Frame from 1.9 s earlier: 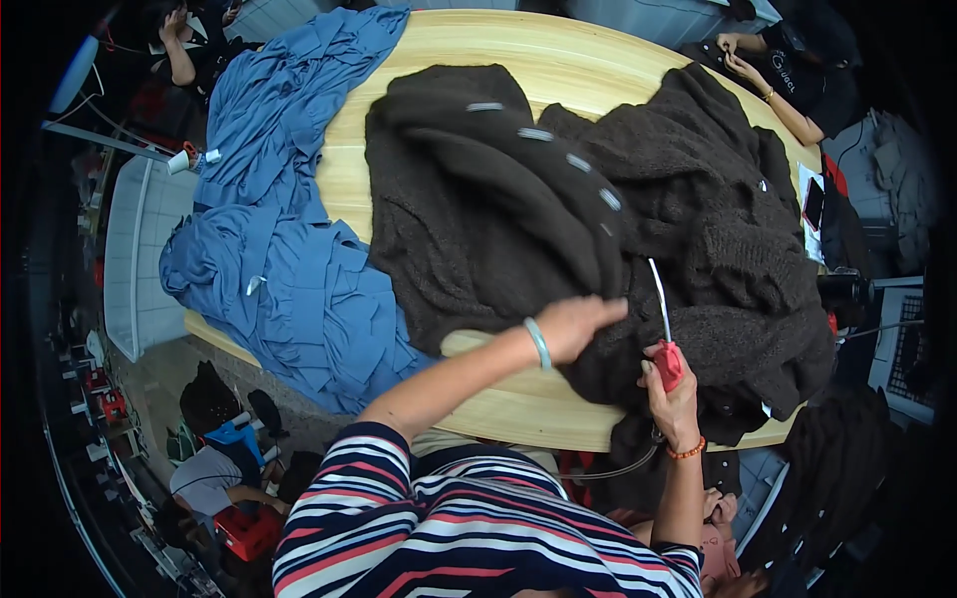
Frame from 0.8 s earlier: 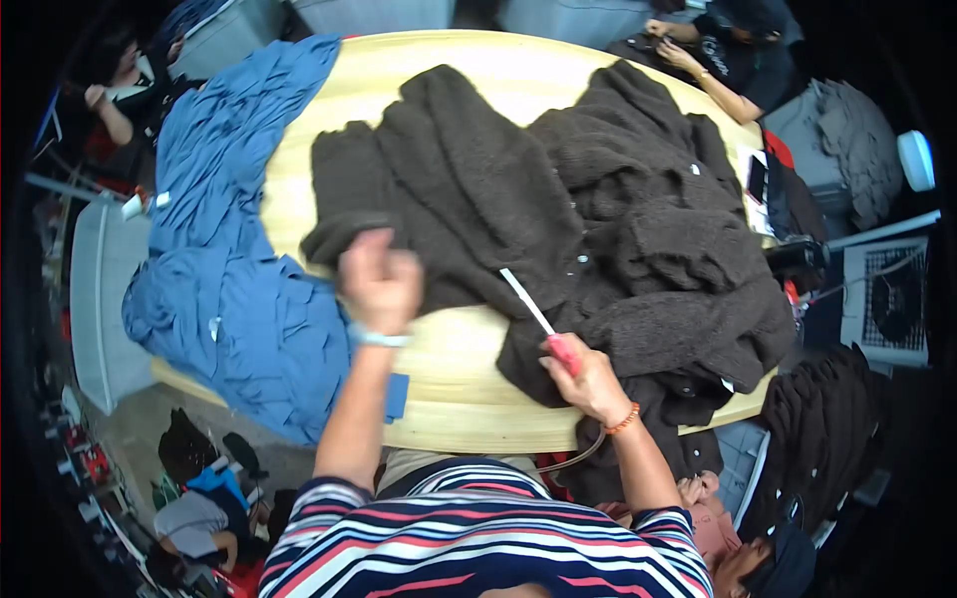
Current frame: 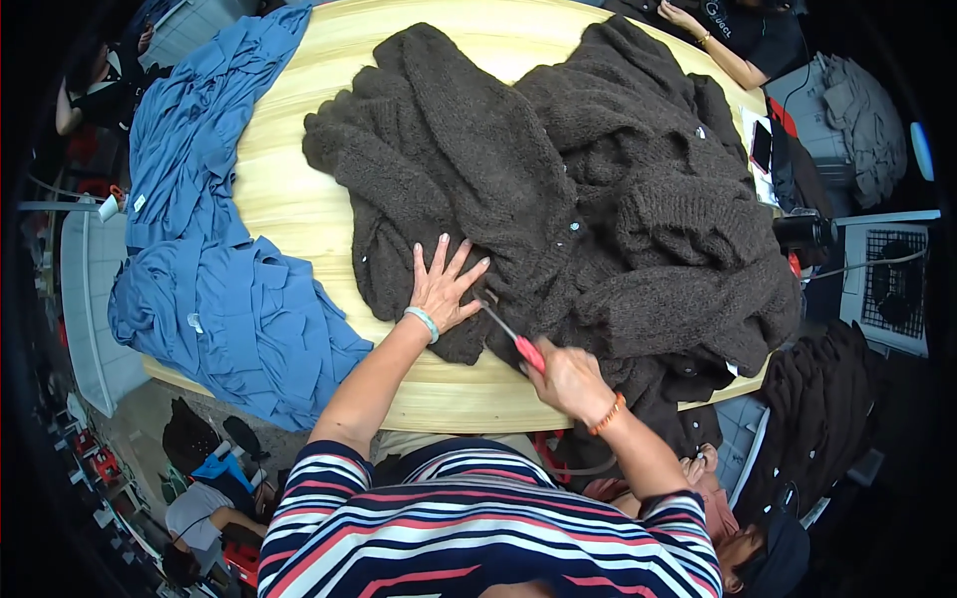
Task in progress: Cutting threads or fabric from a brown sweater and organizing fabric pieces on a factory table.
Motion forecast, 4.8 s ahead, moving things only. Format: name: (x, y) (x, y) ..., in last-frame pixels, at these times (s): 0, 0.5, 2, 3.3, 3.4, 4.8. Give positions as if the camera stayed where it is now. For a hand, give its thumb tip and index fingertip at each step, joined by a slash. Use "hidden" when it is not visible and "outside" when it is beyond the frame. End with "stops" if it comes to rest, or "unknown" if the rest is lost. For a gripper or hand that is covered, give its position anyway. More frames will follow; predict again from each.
brown knit sweater: (446, 187) (437, 181) (437, 190) (410, 190) (407, 192) (404, 201)
red air blow gun: (529, 353) (542, 375) (526, 376) (475, 345) (471, 351) (525, 390)
left hand: (481, 304)/(487, 261) (481, 291)/(482, 247) (410, 304)/(418, 289) (410, 280)/(412, 271) (409, 281)/(411, 272) (450, 354)/(442, 331)
right hand: (530, 361)/(541, 352) (540, 386)/(551, 374) (532, 386)/(538, 374) (485, 357)/(496, 352) (483, 357)/(494, 352) (532, 400)/(536, 384)

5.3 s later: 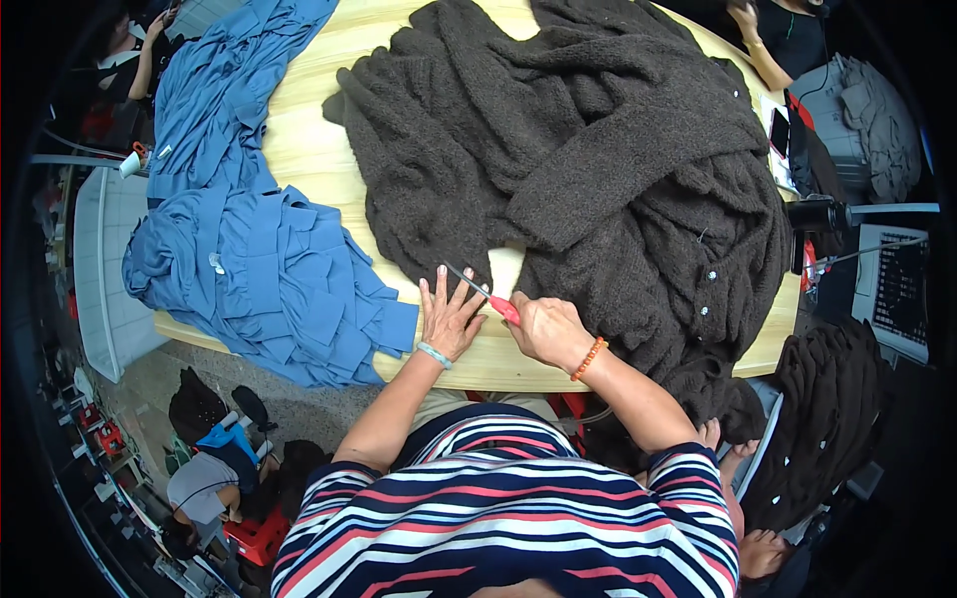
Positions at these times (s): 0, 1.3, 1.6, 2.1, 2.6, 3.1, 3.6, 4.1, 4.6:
brown knit sweater: hidden (435, 137) (440, 131) (435, 148) (433, 148) (422, 141) (457, 116) (633, 116) (598, 106)
red air blow gun: (504, 309) (498, 307) (490, 299) (540, 315) (522, 342) (538, 316) (559, 320) (597, 336) (584, 268)
right hand: (514, 320)/(526, 315) (503, 316)/(515, 308) (502, 311)/(514, 300) (544, 327)/(551, 316) (530, 350)/(542, 337) (544, 331)/(555, 318) (565, 331)/(576, 326) (594, 346)/(603, 338) (567, 281)/(570, 265)

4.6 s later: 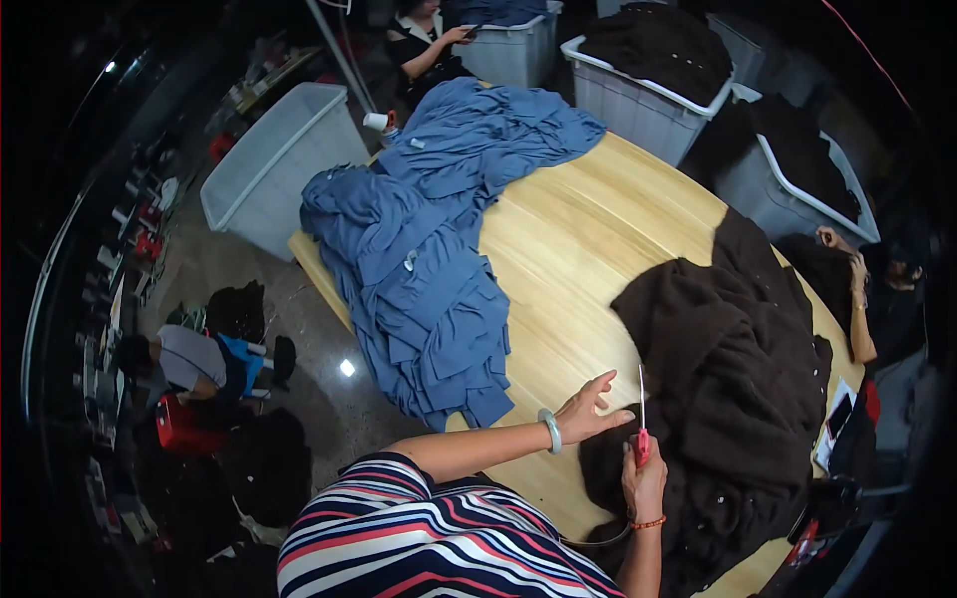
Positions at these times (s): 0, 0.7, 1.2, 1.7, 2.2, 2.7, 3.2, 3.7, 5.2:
red air blow gun: (643, 446) (440, 346) (458, 426) (422, 563) (340, 519) (379, 534) (409, 525) (474, 527) (313, 350)
red plastic stool: hidden hidden (409, 536) (409, 536) (409, 536) (409, 536) (435, 520) (501, 516) (363, 386)
left hand: (627, 416)/(614, 368) (471, 328)/(481, 349) (438, 317)/(444, 300) (427, 281)/(441, 256) unknown
right hand: (626, 447)/(635, 439) (475, 389)/(483, 374) (465, 460)/(484, 448) (429, 542)/(434, 536) (350, 511)/(349, 502) (388, 529)/(383, 521) (411, 510)/(405, 512) (476, 508)/(473, 512) (374, 266)/(383, 255)

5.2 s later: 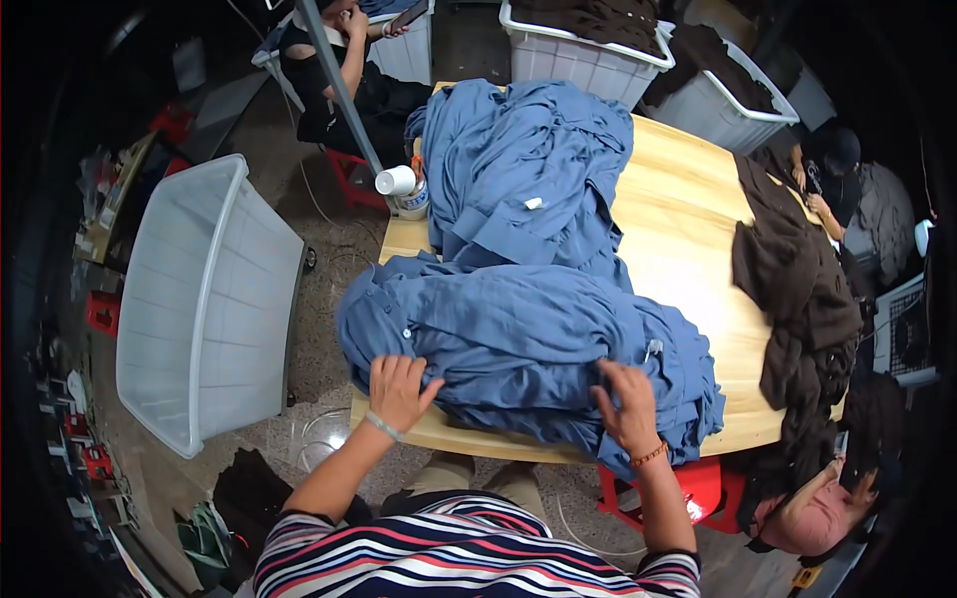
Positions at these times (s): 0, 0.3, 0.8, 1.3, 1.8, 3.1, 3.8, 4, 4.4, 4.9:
orange thread snips: (417, 158) (417, 158) (425, 160) (429, 144) (537, 322) (591, 305) (563, 363) (524, 365) (514, 350) (488, 370)
blue button shirt: (516, 336) (516, 336) (516, 336) (516, 336) (516, 336) (497, 330) (494, 340) (491, 346) (486, 343) (527, 335)
left hand: (437, 385)/(423, 361) (418, 397)/(410, 381) (431, 427)/(424, 425) (401, 388)/(391, 379) (397, 427)/(390, 423) (417, 379)/(402, 363) (392, 352)/(393, 339) (406, 378)/(398, 368) (410, 364)/(418, 362) (456, 275)/(465, 271)
right hand: (609, 389)/(614, 371) (552, 238)/(551, 232) (419, 163)/(423, 155) (448, 134)/(451, 132) (556, 340)/(557, 324) (599, 314)/(601, 300) (562, 361)/(562, 361) (528, 366)/(530, 363) (506, 357)/(509, 353) (457, 378)/(468, 371)

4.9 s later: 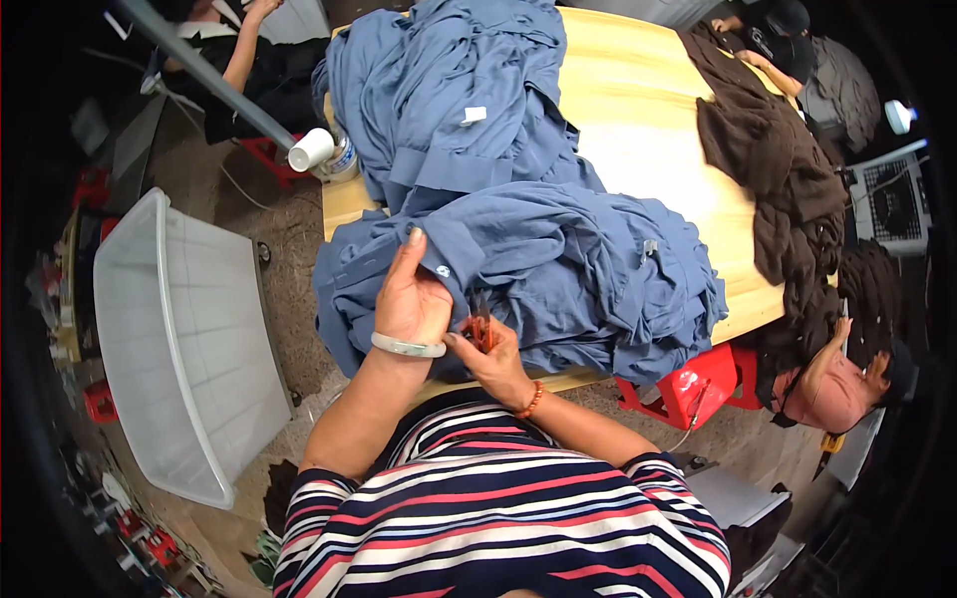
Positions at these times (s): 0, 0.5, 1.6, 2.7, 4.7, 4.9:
orange thread snips: (480, 324) (558, 294) (532, 309) (511, 283) (536, 272) (529, 267)
blue button shirt: (508, 262) (533, 258) (544, 263) (584, 266) (513, 261) (507, 260)
left hand: (414, 233)/(423, 224) (488, 301)/(488, 243) (489, 292)/(496, 289) (482, 296)/(486, 290) (451, 307)/(451, 297) (453, 294)/(457, 288)
right hand: (450, 340)/(459, 327) (537, 308)/(529, 308) (521, 328)/(538, 308) (507, 308)/(516, 290) (515, 281)/(526, 288) (515, 272)/(524, 259)

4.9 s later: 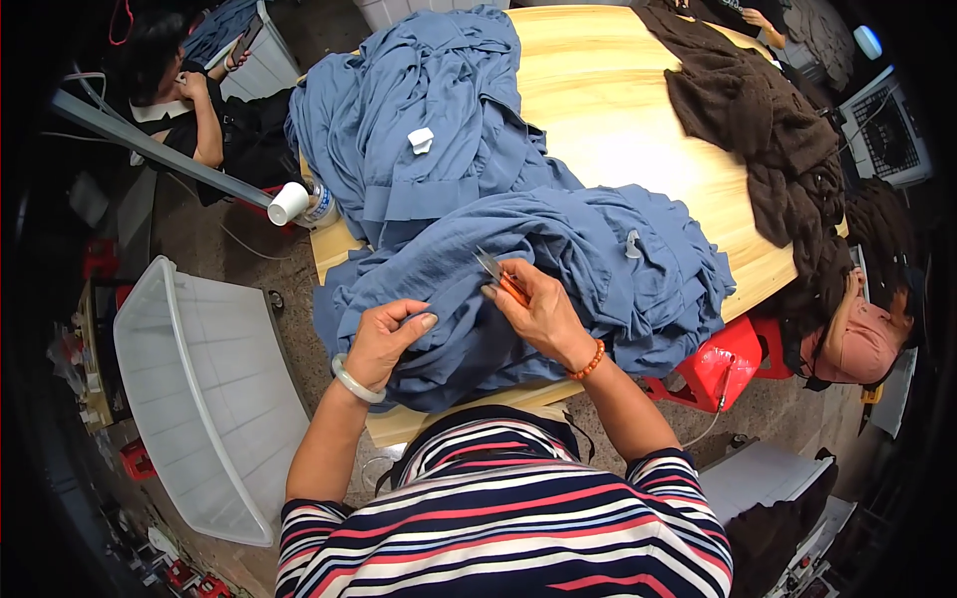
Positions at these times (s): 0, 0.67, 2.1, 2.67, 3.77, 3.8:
orange thread snips: (504, 281) (472, 310) (525, 250) (550, 252) (606, 206) (593, 206)
blue button shirt: (486, 277) (485, 272) (479, 287) (522, 270) (536, 262) (540, 262)
left hand: (432, 320)/(437, 314) (428, 313)/(436, 307) (278, 379)/(266, 360) (360, 359)/(317, 312) (375, 351)/(341, 308) (377, 354)/(341, 312)
right hand: (489, 288)/(498, 273) (467, 328)/(481, 313) (521, 262)/(538, 251) (543, 266)/(565, 222) (603, 229)/(621, 207) (580, 228)/(597, 206)

